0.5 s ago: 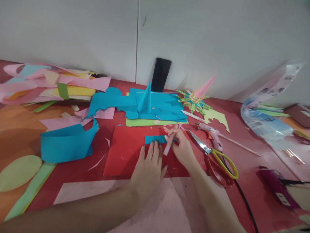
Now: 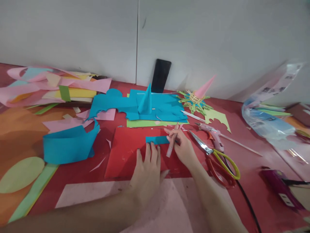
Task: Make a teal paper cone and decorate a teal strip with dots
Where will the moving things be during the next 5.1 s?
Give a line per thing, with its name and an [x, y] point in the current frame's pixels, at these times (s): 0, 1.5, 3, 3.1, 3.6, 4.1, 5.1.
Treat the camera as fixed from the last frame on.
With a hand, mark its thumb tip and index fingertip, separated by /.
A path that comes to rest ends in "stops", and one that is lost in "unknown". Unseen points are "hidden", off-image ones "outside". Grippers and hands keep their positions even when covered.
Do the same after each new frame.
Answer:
pink pen with clear cap: [172, 142] [168, 132] [166, 135] stops
small teal paper strip: [159, 140] [152, 141] stops
right hand: [169, 138]/[170, 137] [153, 126]/[157, 135] [151, 130]/[156, 139] stops

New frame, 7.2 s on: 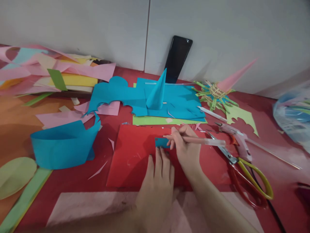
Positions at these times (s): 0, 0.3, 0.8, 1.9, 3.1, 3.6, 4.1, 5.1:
pink pen with clear cap: [194, 140] [194, 140] [195, 141] [186, 138] stops
right hand: [173, 128]/[177, 141] [174, 128]/[177, 140] [174, 128]/[178, 141] [166, 129]/[172, 141] [167, 130]/[173, 141] stops

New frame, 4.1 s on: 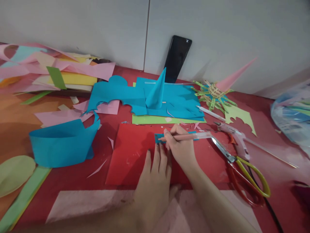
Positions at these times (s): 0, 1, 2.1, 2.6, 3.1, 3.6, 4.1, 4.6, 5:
right hand: [165, 130]/[172, 141] [165, 129]/[170, 142] [166, 129]/[171, 140] [166, 130]/[171, 141] [165, 130]/[171, 141] [173, 127]/[176, 138] [168, 127]/[175, 138] [166, 129]/[172, 139] [169, 127]/[175, 138]

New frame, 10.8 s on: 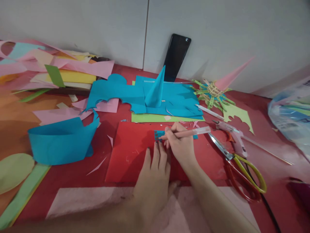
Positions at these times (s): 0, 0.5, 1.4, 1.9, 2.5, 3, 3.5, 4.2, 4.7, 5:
pink pen with clear cap: [185, 133] [184, 133] [185, 133] [195, 137] [196, 135] [192, 135] [192, 135] [187, 133] stops
left hand: [178, 177]/[166, 155] [177, 177]/[166, 156] [178, 176]/[166, 155] [179, 178]/[171, 151] [179, 177]/[167, 151] stops
right hand: [166, 127]/[172, 138] [167, 128]/[173, 138] [167, 127]/[174, 137] [176, 124]/[178, 137] [180, 122]/[180, 133] [175, 121]/[174, 129] [175, 121]/[175, 130] [169, 123]/[173, 135] stops

